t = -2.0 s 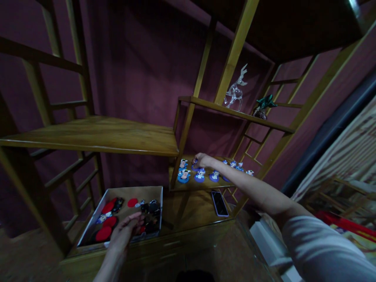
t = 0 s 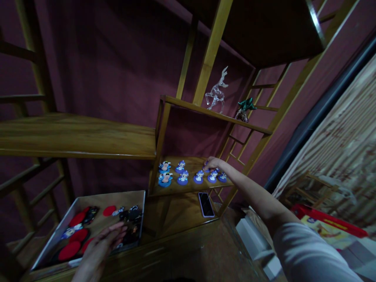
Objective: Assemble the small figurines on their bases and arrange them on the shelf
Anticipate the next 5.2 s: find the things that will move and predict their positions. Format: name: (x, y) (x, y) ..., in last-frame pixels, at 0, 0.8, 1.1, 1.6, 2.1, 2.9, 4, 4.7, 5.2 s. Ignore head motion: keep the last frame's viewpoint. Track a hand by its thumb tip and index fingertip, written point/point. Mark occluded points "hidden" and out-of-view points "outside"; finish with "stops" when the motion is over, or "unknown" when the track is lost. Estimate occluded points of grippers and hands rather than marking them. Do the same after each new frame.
round red base: hidden hidden hidden (64, 226) (65, 225) (95, 216) (92, 214) (86, 217) (51, 225)
left hand: (121, 231)/(122, 224) (120, 231)/(121, 224) (90, 236)/(89, 229) (34, 247)/(27, 241) (12, 255)/(2, 251) (15, 253)/(7, 248) (34, 244)/(30, 237) (13, 259)/(3, 255) (41, 243)/(43, 237)
right hand: (204, 171)/(204, 170) (209, 157)/(211, 158) (192, 216)/(185, 211) (125, 226)/(124, 227) (80, 229)/(71, 223) (113, 214)/(109, 211) (136, 218)/(131, 214) (104, 217)/(101, 213) (69, 233)/(72, 220)

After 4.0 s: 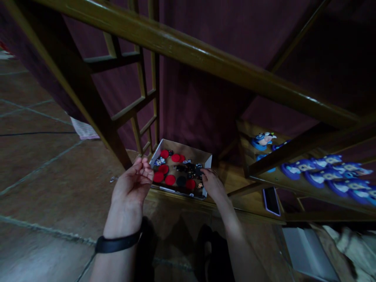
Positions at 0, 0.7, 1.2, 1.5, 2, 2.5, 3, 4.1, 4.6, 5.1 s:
white and purple figurine: (160, 161) (160, 161) hidden hidden hidden (190, 175) (201, 177) stops
round red base: (176, 158) (171, 158) (154, 157) (136, 173) (127, 173) (147, 172) (189, 187) (191, 194) (192, 192) (191, 183)
left hand: (143, 165)/(141, 158) (133, 169)/(128, 164) (146, 166)/(147, 161) (144, 166)/(145, 160) (133, 169)/(136, 163) (147, 163)/(159, 159) (187, 172)/(191, 172) (192, 175)/(194, 177) (193, 174)/(192, 176) (194, 177)/(195, 177)
right hand: (204, 175)/(199, 169) (178, 161)/(176, 157) (160, 165)/(161, 155) (158, 161)/(154, 154) (159, 166)/(159, 160) (195, 173)/(194, 172) (199, 180)/(198, 172) stops

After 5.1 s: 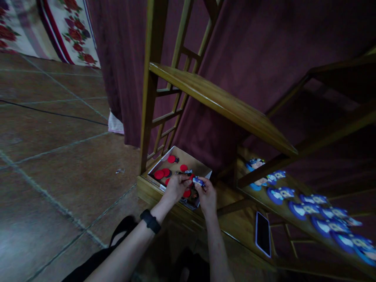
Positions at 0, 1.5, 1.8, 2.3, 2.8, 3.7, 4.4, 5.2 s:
white and purple figurine: (198, 181) (197, 180) (192, 176) (192, 178) (192, 177) (199, 179) (198, 177) (192, 175)
round red base: (191, 179) (191, 178) (188, 183) (187, 184) (190, 185) (197, 174) (195, 172) (188, 180)
left hand: (193, 182)/(193, 182) (193, 181)/(194, 180) (191, 179)/(187, 179) (189, 178)/(185, 177) (190, 180)/(188, 178) (197, 180)/(196, 173) (196, 178)/(194, 173) (190, 174)/(188, 172)
right hand: (197, 184)/(198, 179) (196, 183)/(196, 177) (193, 182)/(194, 175) (192, 182)/(190, 178) (195, 183)/(194, 182) (198, 182)/(201, 176) (197, 181)/(199, 176) (201, 179)/(195, 178)

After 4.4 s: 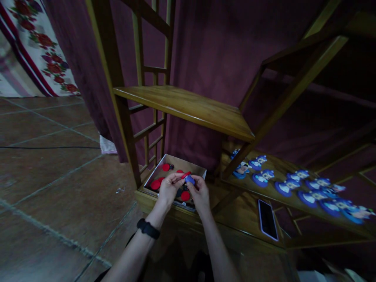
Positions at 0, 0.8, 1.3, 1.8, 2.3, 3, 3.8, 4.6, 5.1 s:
round red base: (185, 175) (181, 184) (183, 186) (186, 187) (186, 187) (183, 179) (185, 177) stops
right hand: (189, 183)/(191, 178) (192, 181)/(188, 181) (188, 183)/(187, 184) (192, 183)/(190, 184) (192, 184)/(190, 185) (187, 185)/(190, 176) stops

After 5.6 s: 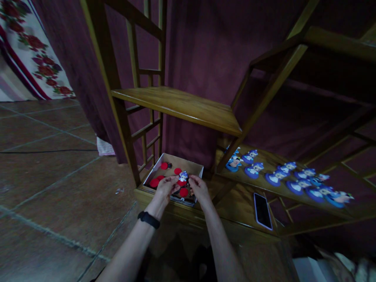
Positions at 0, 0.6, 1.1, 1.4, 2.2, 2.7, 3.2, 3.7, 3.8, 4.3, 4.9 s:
left hand: (180, 178)/(178, 179) (183, 179)/(182, 180) (183, 181)/(182, 181) (184, 180)/(183, 180) (186, 181)/(185, 180) (190, 184)/(187, 182) (187, 183)/(186, 181) stops

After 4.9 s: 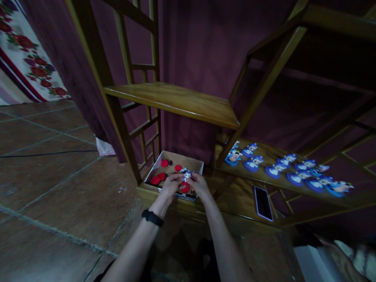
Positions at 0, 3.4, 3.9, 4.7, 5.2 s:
white and purple figurine: (187, 175) (176, 225) (178, 241) (189, 249) (190, 239)
round red base: (185, 184) (177, 236) (179, 256) (189, 264) (187, 254)
left hand: (186, 178)/(186, 177) (177, 230)/(175, 223) (184, 249)/(181, 240) (191, 258)/(189, 248) (189, 248)/(190, 239)

